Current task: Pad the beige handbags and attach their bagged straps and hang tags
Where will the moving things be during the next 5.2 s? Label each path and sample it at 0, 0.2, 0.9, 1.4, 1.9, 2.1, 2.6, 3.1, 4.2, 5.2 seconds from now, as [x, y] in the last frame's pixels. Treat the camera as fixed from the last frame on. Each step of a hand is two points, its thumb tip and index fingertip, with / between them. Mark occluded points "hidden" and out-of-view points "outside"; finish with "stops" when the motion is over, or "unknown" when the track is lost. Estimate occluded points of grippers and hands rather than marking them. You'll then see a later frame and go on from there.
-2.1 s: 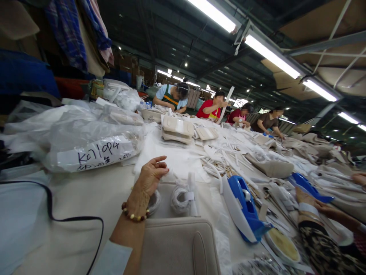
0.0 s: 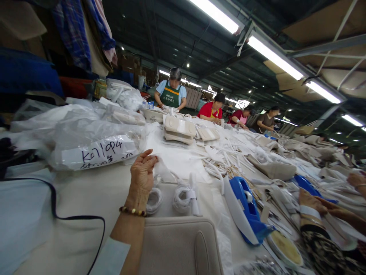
white tissue padding sheet: [160, 164] [152, 157] [150, 159] [155, 157] [154, 188] [154, 203] [156, 225] [169, 234] outside outside
translucent plastic strip: hidden hidden hidden [168, 217] [174, 223] [179, 225] [184, 231] [184, 217] [178, 250] [178, 250]
left hand: [157, 159]/[150, 151] [151, 157]/[144, 152] [159, 157]/[156, 157] [167, 158]/[167, 160] [168, 180]/[165, 181] [168, 196]/[164, 207] [166, 213]/[172, 205] [169, 223]/[172, 227] [162, 262]/[171, 258] outside/[170, 273]

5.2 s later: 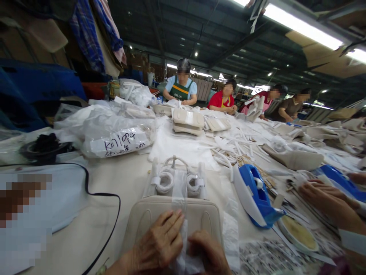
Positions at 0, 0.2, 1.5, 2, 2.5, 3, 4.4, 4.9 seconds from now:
white tissue padding sheet: [186, 260] [184, 261] [176, 267] [176, 267] [176, 267] hidden hidden hidden
translucent plastic strip: [180, 210] [180, 210] [180, 210] [180, 210] [180, 223] [180, 230] hidden hidden
left hand: [177, 239]/[180, 238] [176, 240]/[179, 239] [181, 240]/[186, 207] [182, 241]/[185, 208] [177, 247]/[187, 220] [172, 253]/[187, 238] unknown
right hand: outside/[186, 245] outside/[180, 239] unknown

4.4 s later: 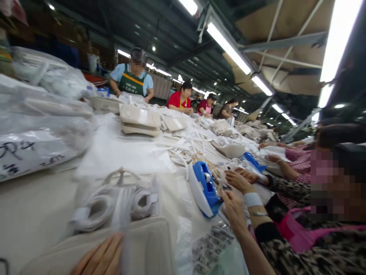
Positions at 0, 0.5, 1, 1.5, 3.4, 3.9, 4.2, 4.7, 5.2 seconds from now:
translucent plastic strip: hidden hidden hidden [124, 252] hidden hidden hidden [113, 271] [118, 248]
right hand: [220, 192]/[219, 197] [218, 191]/[218, 196] [224, 215]/[222, 222] [198, 244]/[204, 255] [215, 186]/[216, 195] [226, 219]/[223, 222] [222, 214]/[221, 222] [157, 262]/[164, 271] [122, 219]/[125, 220]

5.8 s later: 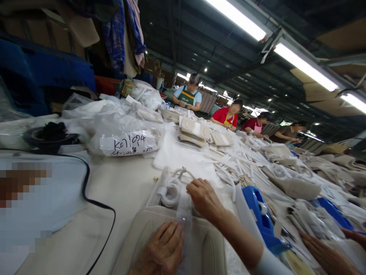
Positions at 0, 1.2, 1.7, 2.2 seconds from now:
translucent plastic strip: [185, 229] hidden [182, 238] [182, 241]
left hand: [182, 248]/[185, 236] [172, 193]/[162, 181] [166, 189]/[158, 188] [161, 204]/[155, 192]

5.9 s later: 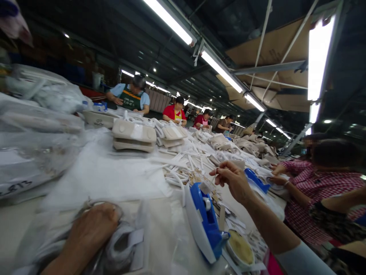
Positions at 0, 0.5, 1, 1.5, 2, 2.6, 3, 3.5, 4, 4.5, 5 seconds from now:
hang tag with string: [207, 186] [145, 215] [138, 205] [142, 207] [140, 227] [140, 222] [154, 201] [133, 201] [132, 204] [135, 204] [126, 190]
left hand: [115, 207]/[112, 221] [138, 205]/[142, 195] [137, 200]/[141, 195] [127, 196]/[132, 197] [123, 195]/[128, 196] [128, 196]/[130, 201] [116, 210]/[120, 216] [108, 203]/[119, 198] [107, 206]/[117, 212] [115, 207]/[118, 216] [119, 198]/[114, 209]
right hand: [218, 170]/[220, 170] [143, 194]/[145, 197] [138, 196]/[134, 200] [142, 199]/[136, 198] [130, 202]/[134, 204] [137, 200]/[137, 200] [150, 182]/[152, 190] [124, 198]/[122, 199] [124, 199]/[118, 201] [134, 201]/[131, 201] [133, 189]/[123, 180]

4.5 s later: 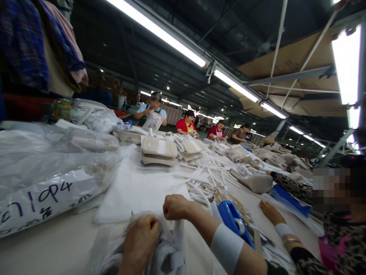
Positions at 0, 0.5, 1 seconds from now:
hang tag with string: [170, 222] [162, 207] [163, 205]
left hand: [154, 224]/[157, 234] [161, 216]/[156, 226] [151, 211]/[154, 200]
right hand: [168, 218]/[164, 218] [167, 206]/[157, 197] [172, 202]/[169, 206]

